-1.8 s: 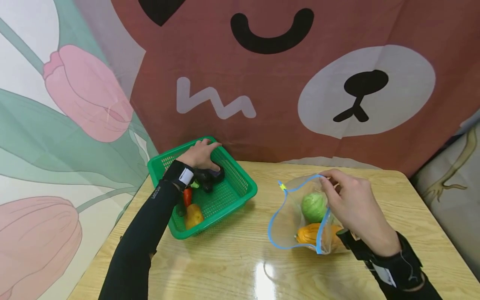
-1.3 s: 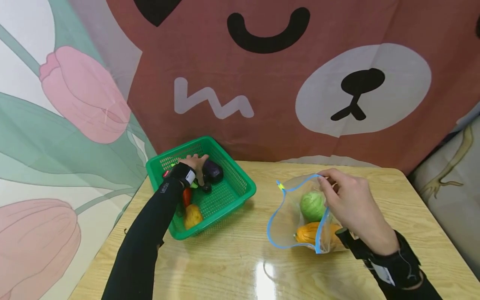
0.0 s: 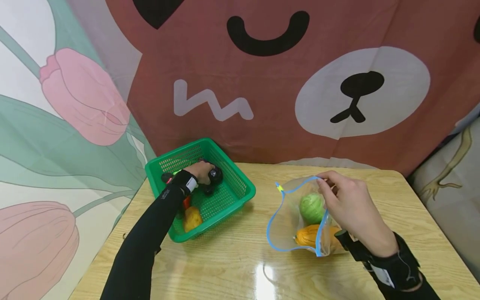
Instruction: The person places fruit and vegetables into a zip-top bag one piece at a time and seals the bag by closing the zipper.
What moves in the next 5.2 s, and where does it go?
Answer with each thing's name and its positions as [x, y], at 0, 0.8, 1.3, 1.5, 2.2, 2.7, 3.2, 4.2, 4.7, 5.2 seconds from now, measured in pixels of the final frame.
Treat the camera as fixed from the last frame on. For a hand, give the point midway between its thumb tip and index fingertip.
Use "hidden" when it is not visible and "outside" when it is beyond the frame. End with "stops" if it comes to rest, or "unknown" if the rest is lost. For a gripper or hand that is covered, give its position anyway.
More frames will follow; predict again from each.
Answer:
plump glossy black eggplant: hidden [219, 161] [238, 165] [253, 185] [276, 205] [303, 220] [306, 210] [313, 241] [307, 238] [307, 238]
left hand: [213, 177] [229, 166] [251, 172] [269, 194] [298, 217] [321, 229] [325, 217] [337, 227] [329, 237] [283, 194]

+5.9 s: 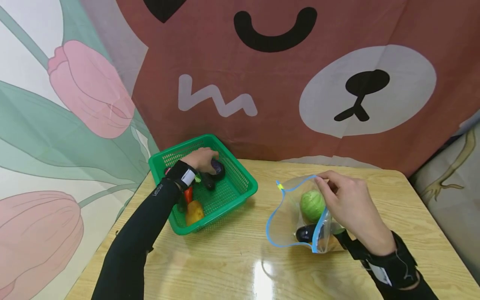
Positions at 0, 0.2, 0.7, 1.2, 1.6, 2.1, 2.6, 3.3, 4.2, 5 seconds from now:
slender dark eggplant with green stem: [169, 172] [176, 173] [186, 174] [194, 162] [199, 151] [213, 145] hidden [310, 210] [318, 209] [321, 206]
left hand: [220, 167] [205, 168] [189, 176] [194, 170] [203, 158] [221, 152] [257, 169] [318, 207] [323, 212] [324, 206]

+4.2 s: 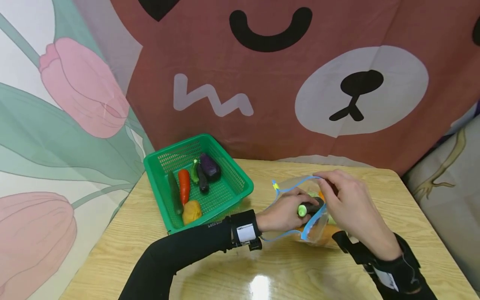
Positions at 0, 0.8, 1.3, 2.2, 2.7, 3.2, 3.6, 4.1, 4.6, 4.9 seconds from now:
large purple eggplant: [210, 167] [210, 167] [210, 167] [210, 167] [214, 168] [215, 169] [215, 167] [204, 161] [219, 149] [245, 164]
left hand: [318, 211] [319, 204] [297, 190] [216, 149] [213, 156] [214, 161] [216, 160] [209, 156] [226, 142] [257, 155]

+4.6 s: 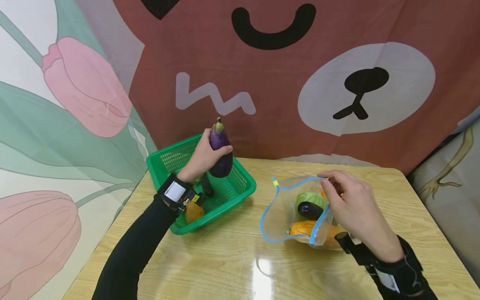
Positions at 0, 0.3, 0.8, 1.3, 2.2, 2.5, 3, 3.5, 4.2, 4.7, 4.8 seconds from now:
large purple eggplant: [220, 151] [245, 168] [285, 200] [305, 214] [321, 203] [319, 211] hidden hidden hidden hidden hidden
left hand: [228, 141] [259, 155] [297, 188] [316, 212] [335, 198] [333, 219] [332, 223] [288, 200] [215, 147] [202, 159] [202, 163]

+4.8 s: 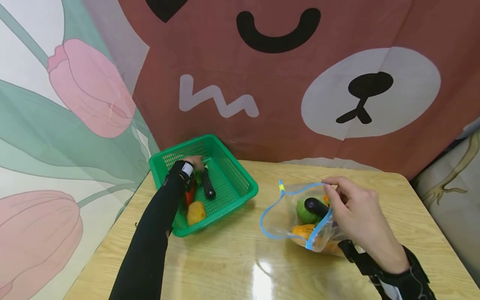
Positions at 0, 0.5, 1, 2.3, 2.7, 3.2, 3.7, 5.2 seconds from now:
green chili pepper: [198, 178] [203, 182] [205, 176] [240, 149] [290, 180] [323, 214] hidden [304, 225]
clear zip-top bag with blue zipper: [306, 217] [306, 217] [306, 217] [309, 218] [309, 217] [314, 218] [316, 219] [309, 219]
left hand: [204, 165] [209, 177] [207, 169] [235, 148] [292, 179] [324, 219] [332, 226] [241, 161]

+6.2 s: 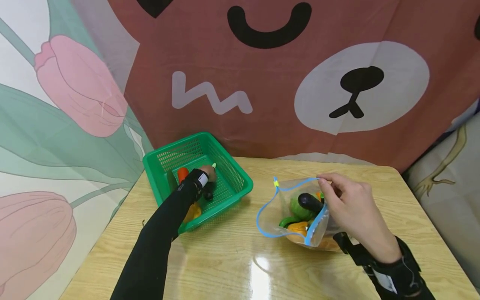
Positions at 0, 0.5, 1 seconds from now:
slender dark eggplant with green stem: [210, 182] [197, 156] hidden
left hand: [213, 178] [208, 155] unknown

